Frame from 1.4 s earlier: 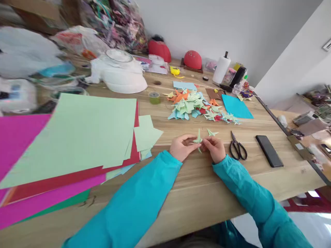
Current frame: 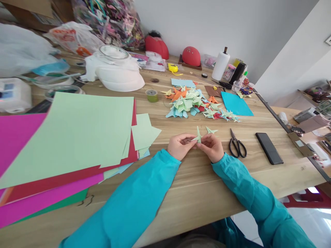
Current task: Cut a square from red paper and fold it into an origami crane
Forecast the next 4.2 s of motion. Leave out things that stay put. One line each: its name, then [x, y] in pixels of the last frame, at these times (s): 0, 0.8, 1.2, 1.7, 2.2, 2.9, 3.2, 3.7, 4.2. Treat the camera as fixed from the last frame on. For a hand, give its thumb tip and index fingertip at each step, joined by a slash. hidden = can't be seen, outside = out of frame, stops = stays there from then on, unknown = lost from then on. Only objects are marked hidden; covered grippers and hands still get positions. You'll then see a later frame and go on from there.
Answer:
right hand: [197, 145]/[203, 141] [199, 142]/[201, 140] [198, 143]/[201, 141] [198, 143]/[200, 142] [199, 142]/[199, 144] [201, 144]/[198, 145] [201, 145]/[200, 143] [204, 143]/[200, 138] [205, 142]/[198, 137]

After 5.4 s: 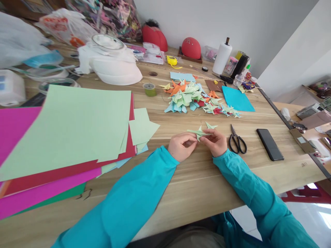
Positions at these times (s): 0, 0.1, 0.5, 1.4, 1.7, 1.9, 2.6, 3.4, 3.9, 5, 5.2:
left hand: [198, 142]/[198, 144] [198, 142]/[198, 144] [198, 142]/[199, 145] [198, 140]/[199, 140] [199, 140]/[199, 141] [199, 140]/[199, 141] [201, 139]/[197, 139] [201, 138]/[194, 138] [200, 137]/[195, 137] [201, 141]/[199, 136] [201, 141]/[199, 137]

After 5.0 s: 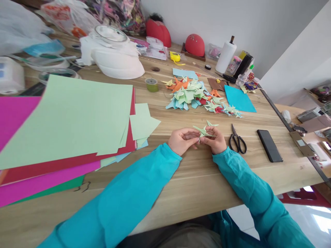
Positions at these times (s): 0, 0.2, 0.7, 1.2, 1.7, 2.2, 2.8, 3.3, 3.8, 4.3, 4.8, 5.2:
light green origami crane: [203, 132] [203, 132] [203, 133] [207, 131] [205, 131] [206, 131] [205, 131] [202, 135] [201, 139] [202, 139] [199, 135] [201, 132]
left hand: [202, 139]/[200, 134] [202, 139]/[200, 135] [202, 138]/[196, 136] [204, 138]/[201, 137] [204, 138]/[201, 138] [204, 138]/[201, 137] [201, 134]/[199, 134] [202, 135]/[201, 133] [204, 140]/[202, 138] [204, 140]/[201, 138] [199, 134]/[197, 134] [196, 130]/[195, 132]
right hand: [199, 139]/[205, 131] [199, 140]/[206, 130] [200, 138]/[208, 130] [200, 136]/[211, 127] [203, 136]/[207, 128] [205, 135]/[208, 128] [202, 136]/[208, 129] [205, 136]/[208, 131] [205, 135]/[206, 138] [208, 134]/[209, 137] [200, 140]/[201, 140] [203, 137]/[202, 140]

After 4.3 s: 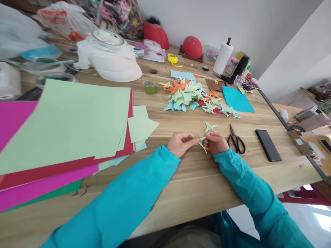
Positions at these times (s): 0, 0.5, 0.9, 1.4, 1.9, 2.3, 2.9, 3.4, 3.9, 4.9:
light green origami crane: [200, 141] [197, 136] [199, 133] [226, 107] hidden hidden hidden hidden hidden hidden
light green origami crane: [210, 127] [210, 127] [210, 127] [210, 127] [210, 127] [210, 127] [222, 119] stops
large light green paper sheets: [74, 123] [74, 123] [74, 123] [74, 123] [74, 123] [74, 123] [74, 123] [74, 123] [63, 104] [62, 106]
left hand: [202, 141]/[200, 139] [197, 135]/[195, 135] [194, 131]/[193, 133] [195, 130]/[194, 133] [195, 131]/[194, 133] [195, 132]/[194, 134] [195, 132]/[194, 134] [194, 137]/[190, 142] [122, 122]/[101, 121] [104, 131]/[103, 125]
right hand: [206, 135]/[207, 138] [198, 141]/[199, 141] [202, 138]/[201, 141] [227, 105]/[226, 106] [217, 121]/[217, 122] [214, 130]/[214, 132] [222, 121]/[220, 128] [201, 138]/[210, 148] [202, 135]/[212, 144] [202, 135]/[212, 144]

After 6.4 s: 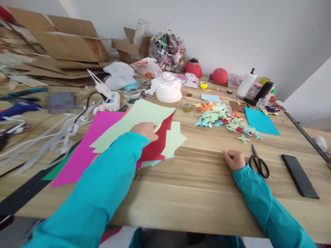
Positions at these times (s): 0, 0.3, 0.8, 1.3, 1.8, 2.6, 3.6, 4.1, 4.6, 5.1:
large light green paper sheets: [136, 119] [137, 116] [163, 136] [163, 147] [165, 146] [163, 144] [153, 149] [139, 139] [142, 128] [142, 128]
red paper sheet: [157, 144] [157, 144] [157, 144] [142, 130] [135, 124] [133, 123] [133, 110] [154, 123] [196, 150] [220, 178]
left hand: [156, 137]/[153, 132] [151, 127]/[147, 130] [185, 147]/[181, 150] unknown
right hand: [224, 151]/[233, 161] [223, 151]/[233, 162] [188, 141]/[188, 144] [186, 148]/[186, 143] [186, 148]/[185, 145] [185, 143]/[189, 148] [178, 141]/[179, 145] [166, 125]/[168, 129] unknown

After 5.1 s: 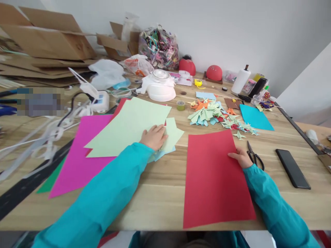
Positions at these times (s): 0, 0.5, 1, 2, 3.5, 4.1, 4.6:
red paper sheet: [215, 176] [213, 173] [223, 169] [219, 170] [206, 155] [206, 145] [210, 152]
small green and blue paper pieces: [171, 136] [170, 128] [167, 135] stops
left hand: [168, 134]/[168, 130] [178, 137]/[180, 131] [194, 161]/[210, 152] [198, 168]/[203, 159] [194, 160]/[198, 156] [195, 152]/[197, 148] [198, 161]/[203, 148]
right hand: [228, 154]/[226, 148] [227, 153]/[226, 148] [231, 149]/[230, 147] [229, 150]/[231, 144] [228, 155]/[225, 154] [228, 151]/[234, 161] [225, 156]/[228, 158]

